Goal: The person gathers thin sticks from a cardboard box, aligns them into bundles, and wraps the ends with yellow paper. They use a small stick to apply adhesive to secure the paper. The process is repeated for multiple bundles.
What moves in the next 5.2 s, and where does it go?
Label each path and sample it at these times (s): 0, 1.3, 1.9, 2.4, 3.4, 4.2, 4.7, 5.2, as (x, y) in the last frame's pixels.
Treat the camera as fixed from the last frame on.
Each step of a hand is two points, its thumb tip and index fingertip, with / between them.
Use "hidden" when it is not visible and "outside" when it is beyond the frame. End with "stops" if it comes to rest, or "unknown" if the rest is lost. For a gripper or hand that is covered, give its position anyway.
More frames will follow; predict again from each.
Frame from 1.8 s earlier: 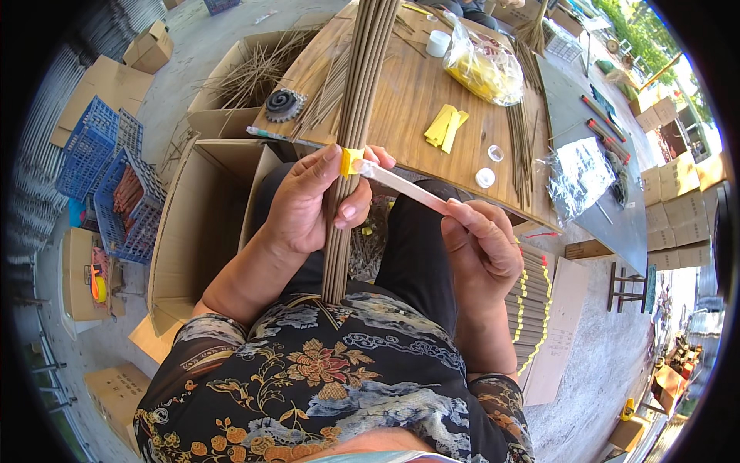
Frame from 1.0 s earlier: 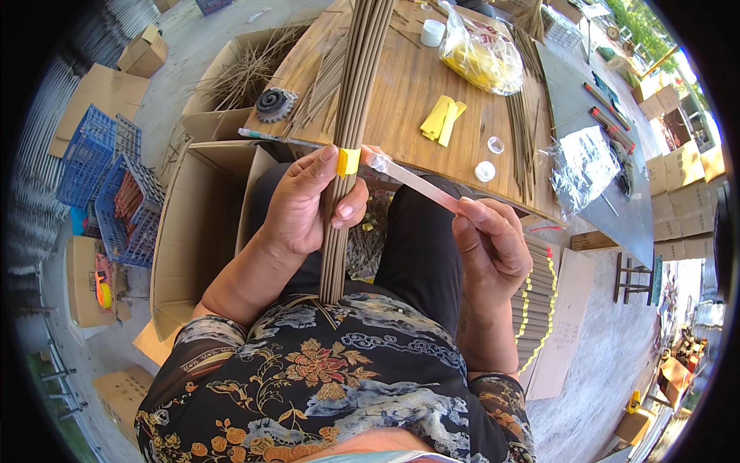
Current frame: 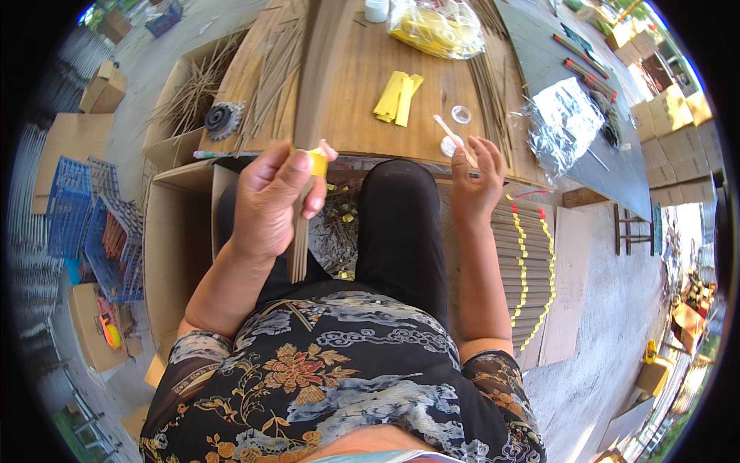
bundle of thin brown sticks: (308, 139) (297, 204) (273, 187) (225, 148) (257, 196) (258, 221) (260, 220) (279, 201)
left hand: (298, 152)/(326, 154) (261, 221)/(326, 213) (243, 204)/(302, 201) (234, 168)/(256, 144) (182, 101)/(200, 102) (158, 92)/(179, 86) (166, 91)/(192, 75) (104, 129)/(201, 51)
right hand: (457, 154)/(473, 140) (300, 242)/(285, 204) (351, 151)/(324, 137) (281, 243)/(287, 223) (256, 220)/(268, 213) (256, 238)/(270, 237) (262, 248)/(264, 215) (240, 216)/(252, 218)

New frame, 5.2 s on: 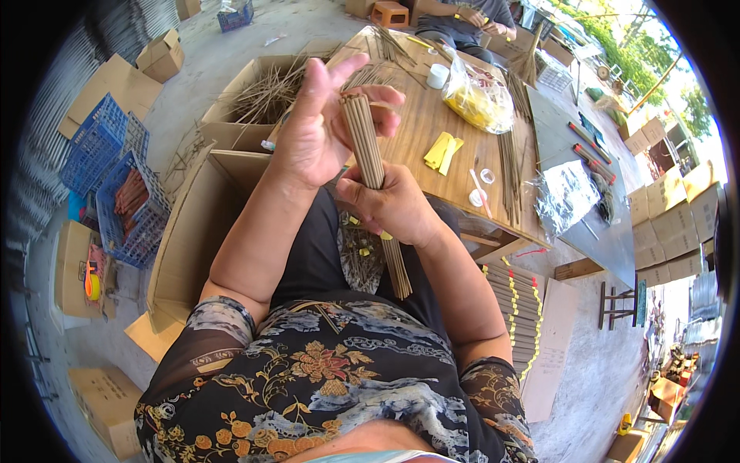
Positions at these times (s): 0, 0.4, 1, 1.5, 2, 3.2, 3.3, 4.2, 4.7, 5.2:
bundle of thin brown sticks: (375, 185) (363, 190) (365, 190) (382, 177) (370, 167) (320, 295) (319, 298) (327, 262) (295, 229) (287, 222)
yellow paper strip: hidden hidden hidden hidden hidden hidden hidden (447, 148) (447, 149) (422, 154)
left hand: (313, 59)/(375, 61) (370, 100)/(383, 91) (382, 99)/(395, 93) (289, 39)/(323, 30) (412, 129)/(404, 116) (394, 249)/(398, 257) (384, 236)/(394, 255) (358, 211)/(365, 241) (330, 181)/(333, 206) (323, 176)/(327, 200)
right hand: (341, 185)/(344, 192) (336, 197)/(340, 190) (337, 192)/(342, 197) (361, 172)/(365, 170) (360, 175)/(370, 146) (394, 218)/(399, 224) (387, 218)/(391, 223) (367, 228)/(358, 214) (418, 171)/(445, 162) (406, 191)/(424, 174)

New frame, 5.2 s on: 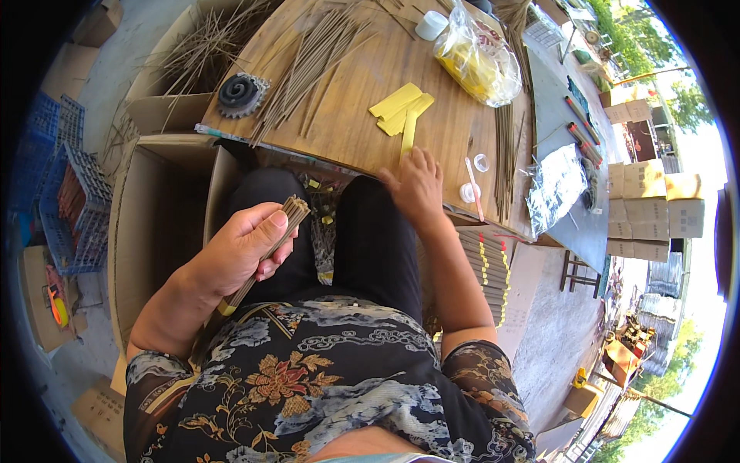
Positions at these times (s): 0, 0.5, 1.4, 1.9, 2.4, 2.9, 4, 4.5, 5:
bundle of thin brown sticks: (246, 286) (246, 308) (278, 346) (287, 352) (291, 350) (308, 347) (321, 362) (323, 358) (325, 364)
yellow paper strip: (408, 134) (406, 154) (382, 348) (357, 352) (357, 343) (360, 346) (355, 339) (363, 332) (378, 340)
left hand: (284, 211)/(291, 237) (282, 225)/(292, 249) (331, 295)/(325, 309) (342, 314)/(348, 304) (335, 309)/(347, 310) (333, 309)/(348, 319) (365, 336)/(363, 264) (370, 332)/(354, 264) (369, 332)/(374, 279)
right hand: (384, 175)/(406, 153) (406, 186)/(400, 166) (373, 312)/(351, 312) (348, 319)/(353, 328) (348, 315)/(355, 323) (346, 321)/(366, 319) (376, 345)/(361, 328) (377, 341)/(363, 322) (385, 343)/(376, 333)

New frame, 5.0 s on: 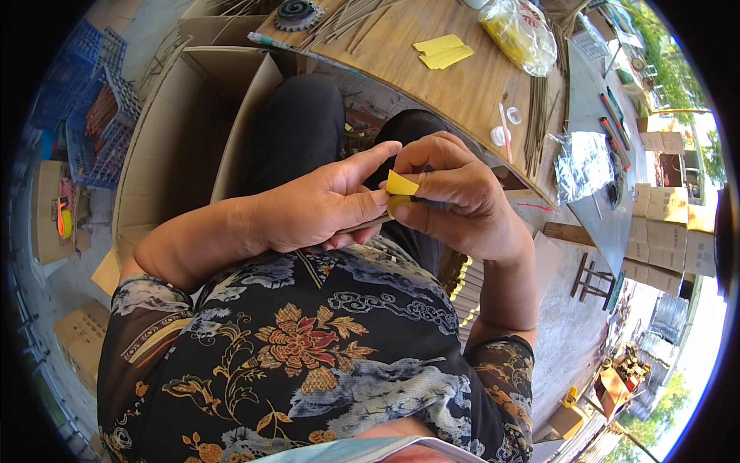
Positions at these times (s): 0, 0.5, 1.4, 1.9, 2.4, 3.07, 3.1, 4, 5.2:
bundle of thin brown sticks: (330, 235) (329, 234) (321, 220) (322, 214) (324, 213) (323, 207) (323, 207) (327, 233) (311, 198)
yellow paper strip: (400, 189) (401, 202) (383, 147) (389, 155) (387, 174) (372, 135) (372, 135) (393, 198) (384, 174)
left hand: (389, 193)/(401, 162) (387, 197)/(395, 158) (380, 172)/(394, 141) (370, 161)/(363, 126) (372, 161)/(369, 129) (379, 173)/(357, 107) (380, 172)/(359, 108) (390, 200)/(386, 151) (375, 156)/(373, 111)
right hand: (404, 217)/(396, 195) (406, 219)/(399, 195) (387, 198)/(407, 111) (379, 191)/(405, 177) (384, 192)/(403, 190) (385, 179)/(385, 175) (385, 179)/(383, 174) (399, 211)/(395, 194) (457, 223)/(457, 144)

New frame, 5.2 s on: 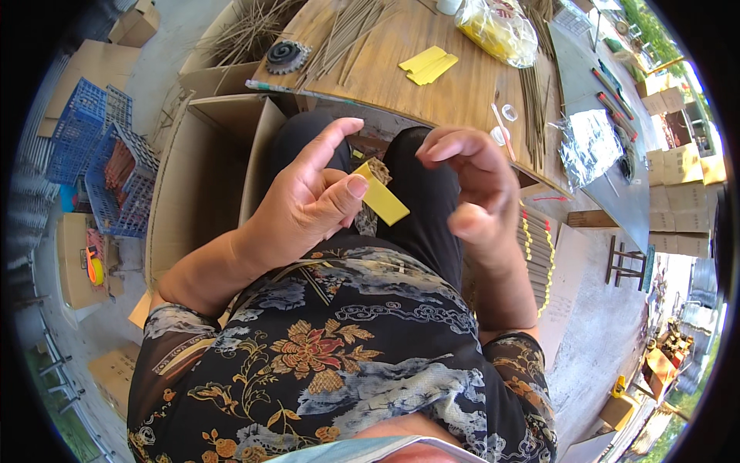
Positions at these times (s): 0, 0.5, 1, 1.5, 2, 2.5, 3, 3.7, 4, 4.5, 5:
bundle of thin brown sticks: (318, 226) (322, 228) (333, 245) (345, 250) (376, 236) (454, 122) (500, 124) (487, 114) (485, 111) (480, 111) (478, 114)
flat glue applicator stick: (503, 131) (503, 131) (503, 131) (503, 131) (503, 131) (497, 127) (525, 149) (516, 138) (516, 143) (523, 137) (513, 150)
yellow paper strip: (379, 194) (369, 187) (375, 215) (387, 223) (413, 203) (470, 76) (518, 92) (504, 85) (502, 79) (498, 73) (497, 71)
left hand: (364, 180)/(361, 139) (355, 183)/(375, 177) (362, 197)/(391, 207) (382, 200)/(405, 212) (416, 200)/(422, 220) (469, 66)/(471, 84) (518, 84)/(512, 99) (505, 76)/(500, 89) (501, 72)/(500, 83) (495, 64)/(497, 80) (493, 57)/(493, 82)
right hand: (441, 226)/(435, 154) (372, 207)/(382, 195) (381, 238)/(404, 222) (390, 253)/(402, 197) (406, 232)/(428, 181) (496, 142)/(503, 154) (531, 164)/(530, 160) (522, 145)/(521, 149) (522, 150)/(523, 151) (534, 148)/(532, 152) (522, 166)/(524, 163)

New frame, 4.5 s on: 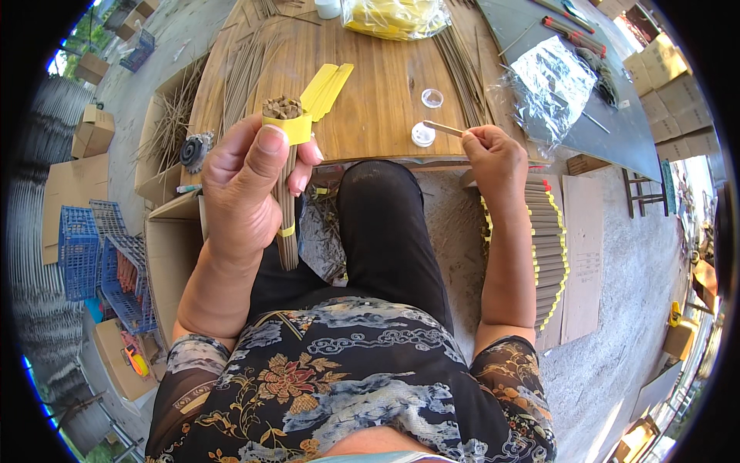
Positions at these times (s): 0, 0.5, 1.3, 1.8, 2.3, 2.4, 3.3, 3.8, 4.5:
bundle of thin brown sticks: (284, 201) (280, 209) (265, 223) (229, 275) (205, 305) (201, 307) (206, 298) (203, 309) (205, 306)
flat glue applicator stick: (447, 130) (446, 146) (422, 140) (302, 178) (264, 197) (256, 201) (266, 194) (239, 216) (244, 219)
yellow paper strip: (291, 128) (283, 130) (251, 136) (202, 188) (170, 230) (164, 233) (165, 221) (163, 231) (161, 227)
left hand: (268, 131)/(306, 129) (254, 129)/(297, 141) (220, 141)/(269, 133) (171, 195)/(229, 182) (151, 237)/(192, 221) (146, 240)/(185, 225) (139, 219)/(189, 216) (137, 238)/(189, 228) (132, 232)/(186, 222)
right hand: (469, 134)/(470, 138) (466, 160)/(469, 153) (443, 177)/(439, 173) (330, 219)/(328, 210) (291, 237)/(284, 229) (282, 243)/(275, 236) (289, 246)/(291, 233) (266, 263)/(263, 252) (273, 265)/(269, 255)

